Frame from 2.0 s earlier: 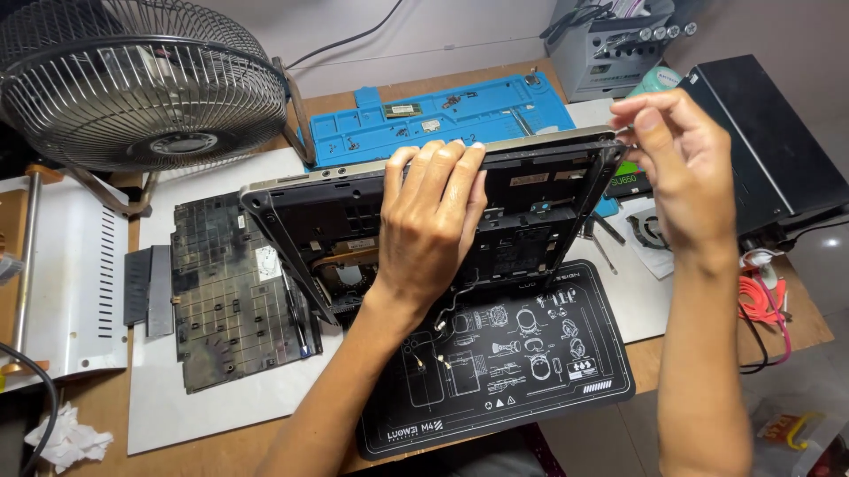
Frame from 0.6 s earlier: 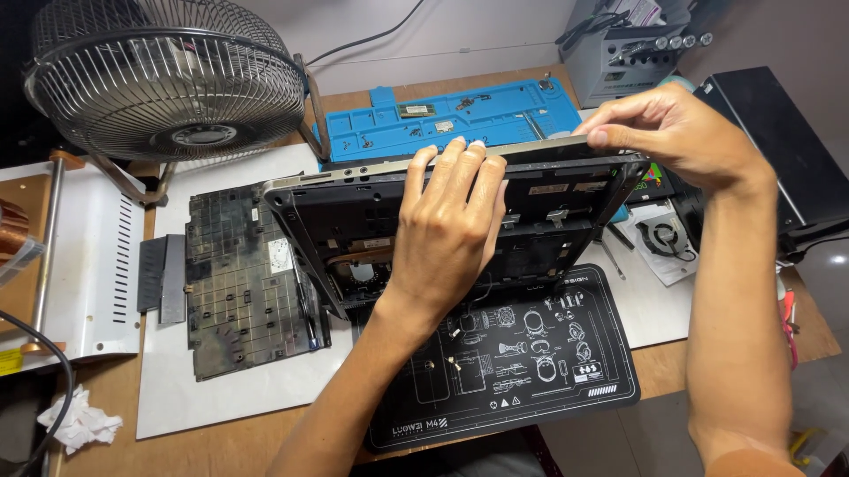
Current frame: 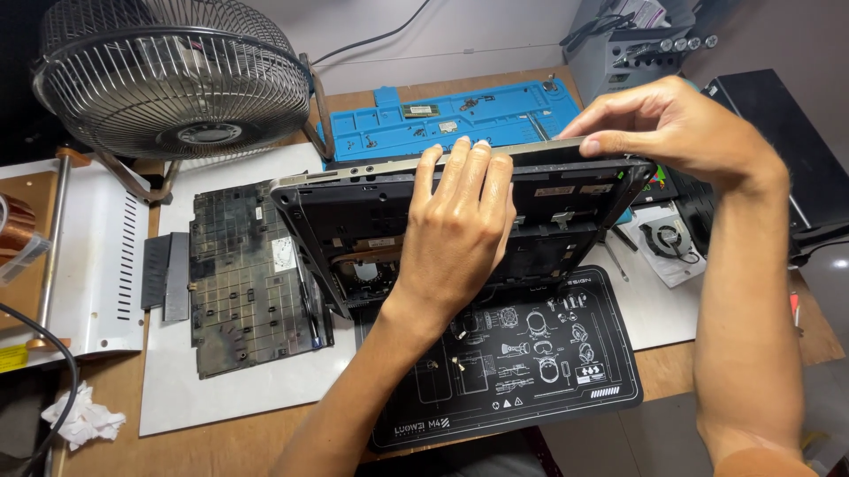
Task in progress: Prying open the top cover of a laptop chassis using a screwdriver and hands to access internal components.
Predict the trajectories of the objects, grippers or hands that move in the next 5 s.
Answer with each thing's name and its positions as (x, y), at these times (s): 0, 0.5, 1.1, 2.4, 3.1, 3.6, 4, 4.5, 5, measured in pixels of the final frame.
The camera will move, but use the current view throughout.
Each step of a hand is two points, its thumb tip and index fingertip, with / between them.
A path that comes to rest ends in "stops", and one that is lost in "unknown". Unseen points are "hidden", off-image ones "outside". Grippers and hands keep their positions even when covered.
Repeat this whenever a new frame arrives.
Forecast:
open laptop: (475, 228) (472, 228) (467, 225) (467, 230) (465, 227) (466, 233) (459, 243) (454, 279) (451, 246)
silver palmrest top cover: (517, 148) (475, 159) (457, 157) (458, 158) (460, 159) (461, 186) (478, 263) (479, 338) (464, 323)
left hand: (501, 179)/(500, 163) (501, 184)/(501, 160) (433, 206)/(409, 166) (436, 226)/(416, 179) (433, 216)/(414, 173) (434, 241)/(417, 198) (441, 302)/(428, 275) (428, 371)/(447, 388) (425, 398)/(439, 404)
right hand: (580, 147)/(559, 146) (515, 165)/(506, 154) (510, 159)/(501, 153) (513, 161)/(498, 155) (533, 140)/(507, 142) (524, 125)/(517, 126) (494, 156)/(489, 113) (476, 148)/(502, 142) (507, 104)/(529, 100)

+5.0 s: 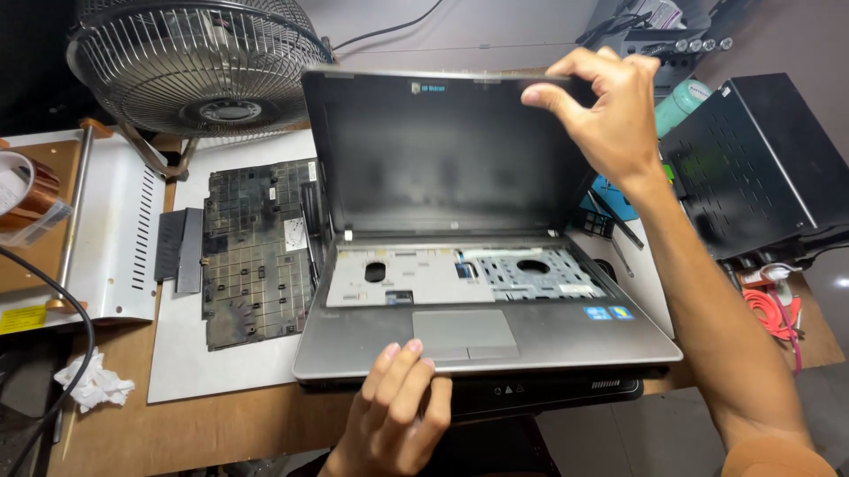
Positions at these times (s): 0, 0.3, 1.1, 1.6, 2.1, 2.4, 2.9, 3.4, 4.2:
open laptop: (462, 228) (456, 195) (457, 172) (452, 169) stops
silver palmrest top cover: (471, 302) (464, 265) (463, 250) (460, 251) stops
left hand: (430, 372)/(443, 380) (420, 328)/(425, 343) (413, 333)/(431, 334) (408, 340)/(429, 334) (411, 344)/(431, 333) (407, 349)/(429, 335) (420, 338)/(430, 338) (429, 336)/(425, 350) (422, 338)/(432, 336)
right hand: (521, 95)/(543, 92) (513, 72)/(542, 74) (508, 52)/(537, 56) (504, 36)/outside (445, 343)/(428, 245) (449, 339)/(421, 256) (458, 326)/(421, 249) (448, 339)/(416, 259) (460, 295)/(440, 235)

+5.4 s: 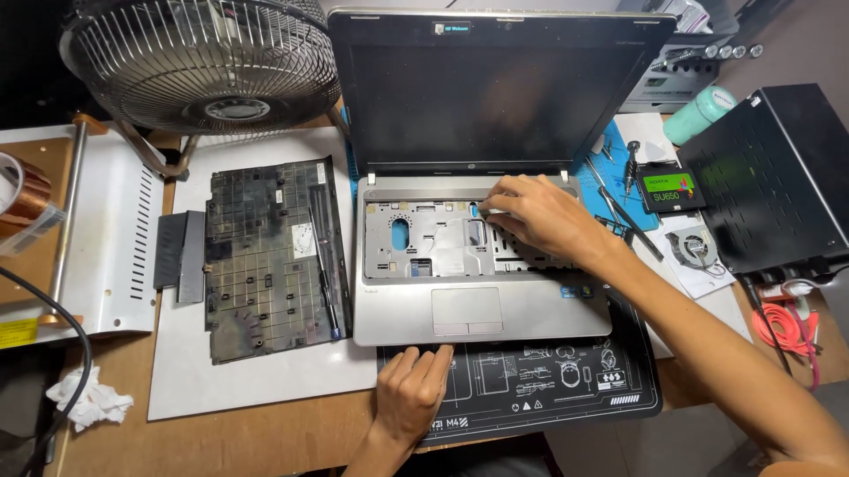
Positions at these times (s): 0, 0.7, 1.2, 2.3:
silver palmrest top cover: (479, 258) (479, 258) (479, 259) (415, 261)
left hand: (437, 347)/(448, 349) (435, 351)/(448, 346) (446, 351)/(449, 346) (435, 472)/(417, 476)
right hand: (491, 221)/(485, 211) (467, 329)/(446, 242) (463, 355)/(442, 257) (397, 364)/(374, 268)

